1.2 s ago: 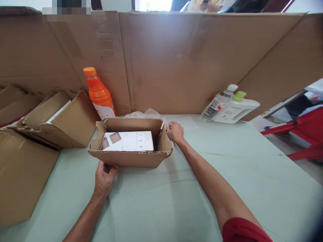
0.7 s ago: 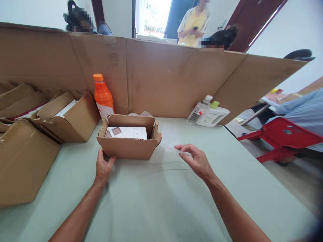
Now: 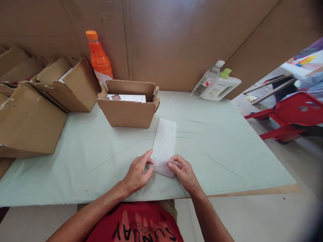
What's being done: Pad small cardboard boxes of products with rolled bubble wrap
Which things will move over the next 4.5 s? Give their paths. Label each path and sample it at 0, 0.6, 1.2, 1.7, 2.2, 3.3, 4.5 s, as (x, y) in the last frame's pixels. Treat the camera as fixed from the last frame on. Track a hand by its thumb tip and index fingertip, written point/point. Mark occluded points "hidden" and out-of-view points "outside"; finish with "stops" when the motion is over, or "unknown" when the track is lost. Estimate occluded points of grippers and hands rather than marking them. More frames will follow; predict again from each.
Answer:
long bubble wrap strip: (165, 147) (165, 144) (163, 144) (164, 147) (161, 153) (158, 156) (151, 161)
left hand: (150, 167)/(153, 151) (151, 160)/(154, 146) (152, 169)/(160, 155) (153, 159)/(156, 146) (150, 166)/(157, 151) (150, 160)/(151, 148) (145, 170)/(146, 148)
right hand: (168, 162)/(171, 164) (177, 165)/(177, 157) (169, 167)/(163, 163) (168, 170)/(163, 162) (169, 167)/(166, 160) (163, 168)/(162, 160) (152, 162)/(152, 156)

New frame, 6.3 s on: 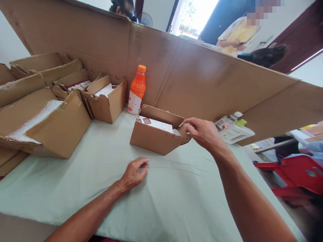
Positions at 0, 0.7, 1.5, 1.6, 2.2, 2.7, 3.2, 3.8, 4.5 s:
small open cardboard box with white product: (158, 132) (169, 142) (157, 143) (121, 138) (83, 127) (81, 127) (66, 125) (71, 131) (84, 126)
long bubble wrap strip: (177, 132) (89, 106) (89, 106) (89, 106) (89, 106) (89, 106) (89, 106) (89, 106) hidden
left hand: (146, 169)/(150, 162) (145, 156)/(142, 140) (130, 178)/(123, 156) (105, 180)/(92, 161) (94, 171)/(79, 155) (81, 164)/(66, 151) (73, 145)/(51, 127) (71, 134)/(67, 118) (93, 106)/(94, 108)
right hand: (188, 126)/(183, 128) (177, 157)/(179, 155) (164, 157)/(167, 152) (136, 146)/(139, 138) (104, 148)/(104, 131) (98, 157)/(98, 139) (98, 160)/(94, 145) (102, 162)/(99, 147) (104, 150)/(100, 139)

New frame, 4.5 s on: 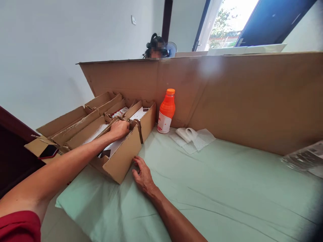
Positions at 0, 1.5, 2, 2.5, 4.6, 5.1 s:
long bubble wrap strip: hidden hidden hidden (137, 119) (171, 112) (184, 124)
folded bubble wrap sheet: (96, 134) hidden hidden hidden hidden (89, 138)
left hand: (127, 130)/(128, 131) (139, 121)/(137, 122) unknown
right hand: (134, 172)/(131, 160) (171, 151)/(168, 148) (171, 152)/(168, 149) (171, 150)/(169, 147) (184, 128)/(190, 115) unknown

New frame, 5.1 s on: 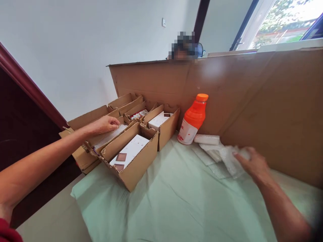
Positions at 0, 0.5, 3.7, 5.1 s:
long bubble wrap strip: (252, 163) (290, 188) stops
folded bubble wrap sheet: (107, 136) (111, 125) (202, 144) (198, 140)
left hand: (119, 126)/(120, 126) (119, 117)/(121, 115) (131, 103)/(128, 102) (213, 159)/(218, 156)

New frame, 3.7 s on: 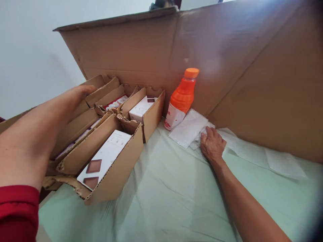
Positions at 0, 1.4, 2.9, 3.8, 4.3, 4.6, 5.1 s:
small open cardboard box with white product: (103, 161) (103, 161) (110, 172) outside outside outside outside
folded bubble wrap sheet: (189, 128) (186, 125) (197, 131) stops
left hand: (103, 89)/(99, 88) (201, 143)/(205, 139) (117, 167)/(126, 143) outside/(143, 210) outside/(164, 226) outside/(162, 219) outside/(156, 214)
right hand: (202, 133)/(206, 127) (218, 168)/(213, 160) (224, 168)/(217, 161) (227, 166)/(222, 160) unknown

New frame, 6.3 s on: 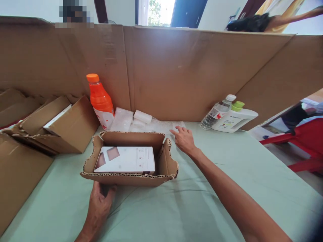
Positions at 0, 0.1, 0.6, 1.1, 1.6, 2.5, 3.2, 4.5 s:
small open cardboard box with white product: (130, 162) (130, 161) (131, 163) (125, 171) stops
long bubble wrap strip: (171, 127) (170, 127) (186, 130) (193, 203) (176, 236) (173, 204) (174, 213) outside
left hand: (113, 183)/(106, 171) (113, 182)/(107, 171) (114, 184)/(108, 171) (99, 207)/(74, 188) outside outside outside/(161, 218) outside
right hand: (176, 136)/(170, 132) (175, 135)/(170, 134) (213, 139)/(209, 138) outside outside outside outside outside

